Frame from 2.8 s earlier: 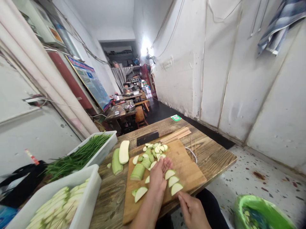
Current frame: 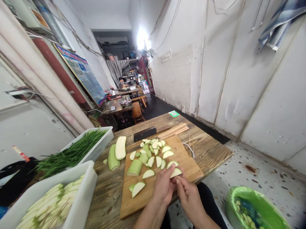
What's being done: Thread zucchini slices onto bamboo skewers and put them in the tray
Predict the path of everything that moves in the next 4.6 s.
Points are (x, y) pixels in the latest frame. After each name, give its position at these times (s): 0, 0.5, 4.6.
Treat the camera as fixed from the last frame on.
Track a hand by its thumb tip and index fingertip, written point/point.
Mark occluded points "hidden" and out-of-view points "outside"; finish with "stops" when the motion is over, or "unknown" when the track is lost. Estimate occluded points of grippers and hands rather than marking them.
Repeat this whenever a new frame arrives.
half-moon zucchini slice: (173, 164) (170, 158) hidden
right hand: (176, 180)/(171, 188) (176, 178)/(171, 184) (197, 160)/(193, 161)

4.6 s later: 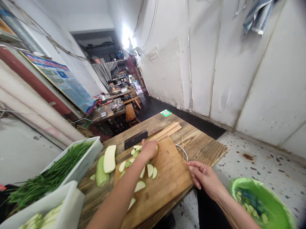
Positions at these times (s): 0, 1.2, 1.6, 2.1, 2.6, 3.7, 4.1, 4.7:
bamboo skewer: hidden (158, 190) (160, 188) (162, 189) (162, 188) (163, 186) (164, 188) (167, 185)
half-moon zucchini slice: hidden (148, 172) (150, 171) (153, 171) (154, 169) (157, 169) (160, 170) (163, 170)
right hand: (188, 165)/(185, 165) (157, 194)/(154, 195) (159, 192)/(155, 195) (160, 191)/(157, 195) (160, 191)/(157, 194) (161, 189)/(156, 193) (162, 191)/(156, 191) (164, 185)/(158, 188)

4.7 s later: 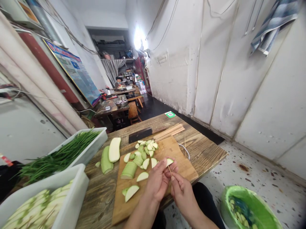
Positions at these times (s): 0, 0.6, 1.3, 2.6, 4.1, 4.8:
bamboo skewer: (172, 175) (172, 175) (173, 181) (179, 184) (175, 190) (173, 187)
half-moon zucchini slice: (169, 162) (171, 164) (166, 163) (177, 177) (173, 185) (171, 182)
half-moon zucchini slice: hidden hidden hidden (156, 151) (160, 160) (162, 160)
left hand: (167, 160)/(170, 159) (170, 162)/(171, 160) (164, 160)/(166, 159) (158, 152)/(157, 150) (158, 159)/(159, 158) (160, 159)/(159, 159)
right hand: (170, 175)/(163, 178) (171, 173)/(167, 182) (174, 185)/(169, 191) (178, 180)/(175, 190) (174, 189)/(171, 199) (171, 186)/(170, 198)

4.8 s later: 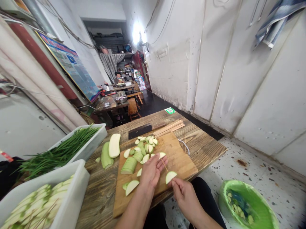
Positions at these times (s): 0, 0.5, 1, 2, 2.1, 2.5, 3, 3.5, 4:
bamboo skewer: (173, 182) (170, 179) (170, 180) (173, 176) (173, 175) (175, 173) (178, 172) (166, 186) (166, 177)
half-moon zucchini slice: (171, 177) (168, 174) (168, 175) (171, 170) (171, 169) (172, 169) (174, 168) (160, 183) (161, 172)
half-moon zucchini slice: (162, 155) (159, 154) (161, 154) (167, 160) (168, 159) (167, 159) (166, 159) (149, 176) hidden
left hand: (159, 155)/(159, 155) (154, 150)/(159, 150) (158, 150)/(162, 151) (166, 155)/(169, 157) (165, 155)/(170, 156) (162, 154)/(169, 152) (166, 159)/(165, 157) (149, 176)/(150, 173) (102, 188)/(104, 179)
right hand: (171, 181)/(170, 192) (169, 179)/(166, 188) (169, 180)/(169, 191) (171, 175)/(170, 185) (171, 174)/(170, 184) (175, 171)/(173, 179) (180, 172)/(178, 176) (169, 185)/(167, 190) (166, 174)/(165, 179)

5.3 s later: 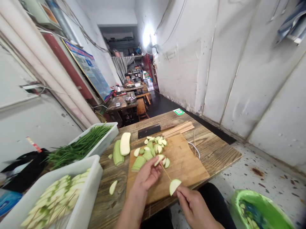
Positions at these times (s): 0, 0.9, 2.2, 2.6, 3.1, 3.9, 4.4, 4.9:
bamboo skewer: (177, 190) (177, 189) (178, 189) (178, 189) (178, 186) stops
half-moon zucchini slice: (175, 186) (175, 184) (175, 185) (176, 184) (176, 181) (176, 182) (177, 178) (175, 180)
half-moon zucchini slice: (159, 160) (160, 159) (161, 159) (162, 160) (164, 159) (168, 161) (172, 165) (169, 167)
left hand: (159, 158)/(160, 156) (159, 158)/(159, 156) (160, 157)/(160, 156) (161, 158)/(161, 157) (160, 155)/(164, 155) (166, 160)/(167, 159) (170, 161)/(170, 163) (167, 160)/(173, 161)
right hand: (177, 193)/(175, 202) (176, 190)/(176, 200) (177, 190)/(176, 200) (177, 188)/(178, 201) (177, 186)/(178, 197) (178, 188)/(177, 199) (179, 183)/(176, 192) (177, 186)/(176, 197)

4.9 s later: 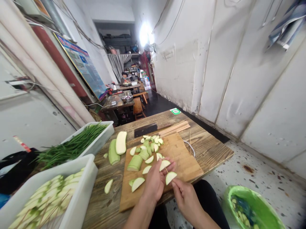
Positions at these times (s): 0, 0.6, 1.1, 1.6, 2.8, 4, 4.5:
bamboo skewer: (173, 182) (187, 171) (187, 171) (187, 172) (176, 185) (175, 186) (173, 183)
half-moon zucchini slice: (171, 177) (184, 166) (183, 165) (183, 166) (173, 180) (172, 181) (170, 178)
half-moon zucchini slice: (164, 165) (179, 160) (180, 160) (180, 162) (168, 174) (168, 174) (167, 171)
left hand: (163, 158)/(168, 159) (159, 166)/(159, 161) (151, 163)/(150, 161) (156, 156)/(156, 156) (157, 155)/(158, 155) (159, 156)/(158, 157) (161, 152)/(161, 152)
right hand: (172, 183)/(171, 194) (189, 170)/(187, 174) (187, 169)/(185, 173) (187, 170)/(185, 174) (175, 185)/(175, 196) (174, 185)/(173, 196) (171, 185)/(170, 195)

